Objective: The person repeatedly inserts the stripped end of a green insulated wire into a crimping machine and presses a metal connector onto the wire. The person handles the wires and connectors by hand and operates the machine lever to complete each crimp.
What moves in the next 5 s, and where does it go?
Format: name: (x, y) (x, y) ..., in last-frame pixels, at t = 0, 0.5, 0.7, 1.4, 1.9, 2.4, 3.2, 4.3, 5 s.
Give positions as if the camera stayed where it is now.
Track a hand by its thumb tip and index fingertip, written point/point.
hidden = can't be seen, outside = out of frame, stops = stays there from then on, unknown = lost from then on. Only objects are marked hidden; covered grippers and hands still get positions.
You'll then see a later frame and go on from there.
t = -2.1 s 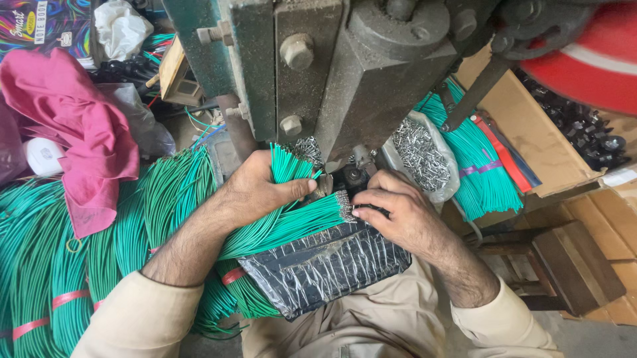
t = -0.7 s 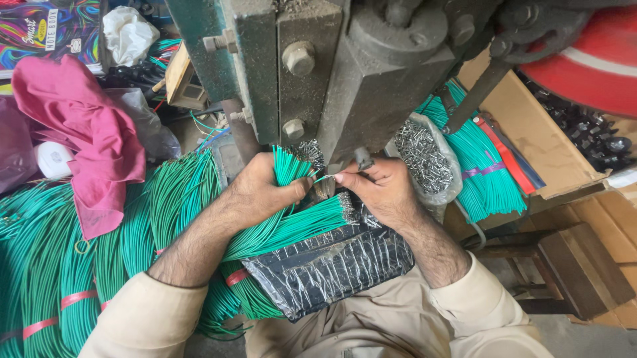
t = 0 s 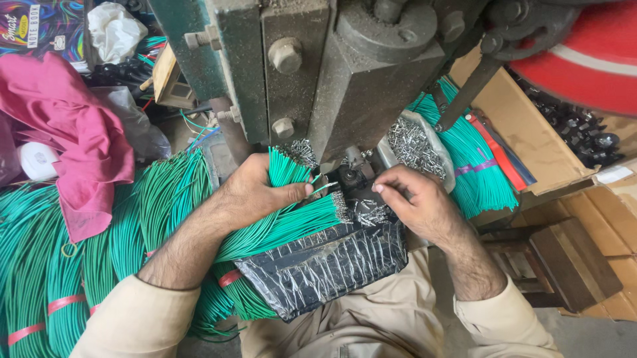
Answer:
right hand: (381, 191)/(379, 186) (337, 176)/(338, 176) (336, 176)/(338, 176) (376, 205)/(373, 198) (360, 175)/(353, 171) (335, 177)/(335, 177) (374, 192)/(369, 184) (335, 177)/(334, 173) (370, 206)/(368, 198)

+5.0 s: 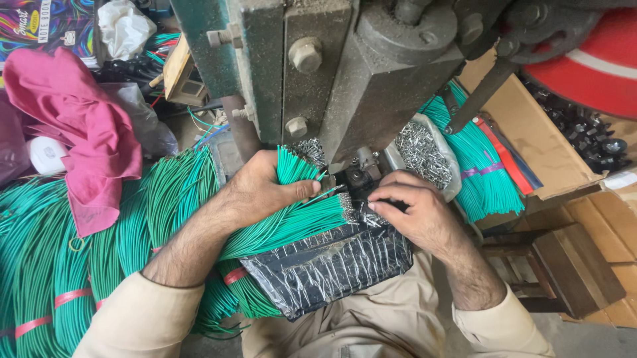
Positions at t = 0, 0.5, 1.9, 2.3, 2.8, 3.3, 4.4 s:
right hand: (375, 207)/(373, 198) (347, 177)/(345, 171) (357, 178)/(352, 173) (342, 178)/(342, 177) (355, 196)/(349, 188) (370, 189)/(370, 176) (357, 195)/(351, 187)

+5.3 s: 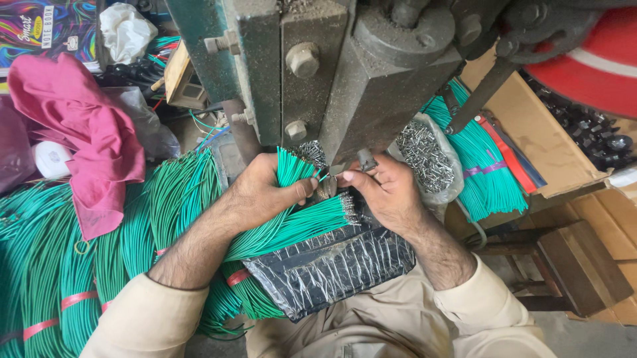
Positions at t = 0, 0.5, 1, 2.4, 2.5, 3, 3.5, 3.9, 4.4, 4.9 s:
right hand: (350, 176)/(347, 172) (340, 179)/(340, 179) (384, 207)/(386, 198) (369, 194)/(362, 186) (385, 199)/(377, 191) (374, 184)/(367, 177) (343, 179)/(344, 178) (349, 190)/(342, 181) (379, 189)/(376, 184) (343, 179)/(342, 177)

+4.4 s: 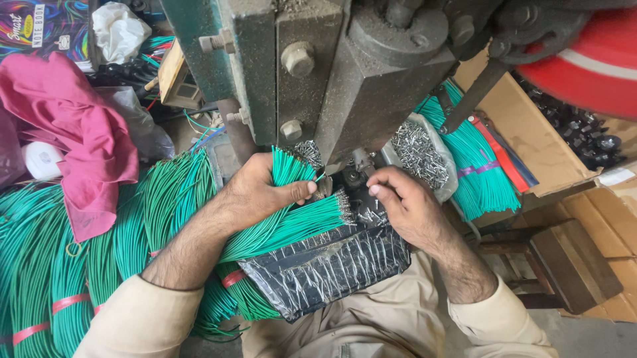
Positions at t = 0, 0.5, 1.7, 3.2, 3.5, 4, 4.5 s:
right hand: (375, 189)/(372, 184) (339, 179)/(338, 177) (371, 190)/(367, 183) (337, 179)/(339, 179) (355, 194)/(350, 187) (371, 196)/(374, 191) (339, 180)/(340, 179)

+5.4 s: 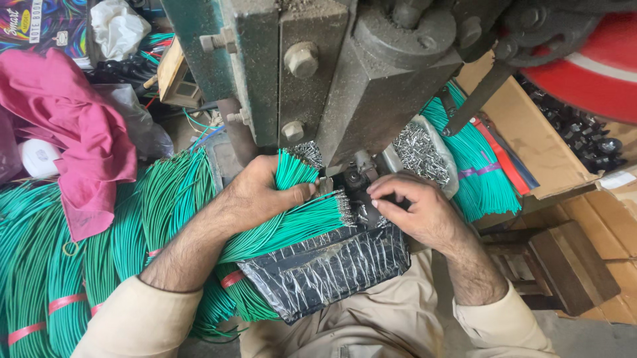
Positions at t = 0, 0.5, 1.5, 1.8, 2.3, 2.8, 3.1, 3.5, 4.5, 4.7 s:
right hand: (379, 205)/(377, 197) (345, 176)/(343, 173) (370, 211)/(368, 202) (358, 182)/(352, 175) (338, 179)/(339, 178) (340, 179)/(340, 179) (339, 181)/(334, 176) (368, 217)/(365, 211) (340, 179)/(338, 175) (357, 194)/(351, 188)

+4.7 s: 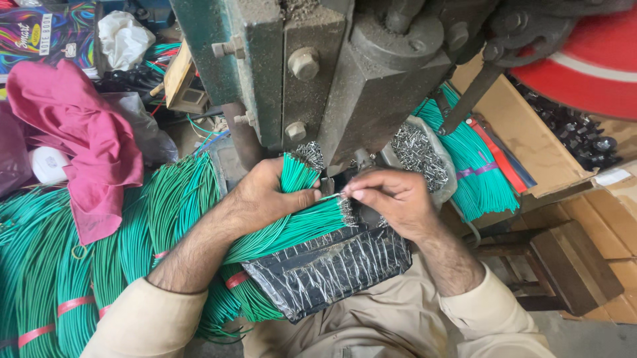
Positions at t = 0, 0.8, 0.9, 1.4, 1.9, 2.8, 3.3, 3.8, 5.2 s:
right hand: (358, 196)/(352, 189) (389, 208)/(382, 198) (382, 211)/(377, 201) (372, 180)/(366, 173) (340, 182)/(342, 181) (374, 197)/(367, 188) (345, 179)/(344, 177) (338, 181)/(338, 179) (340, 182)/(344, 184)

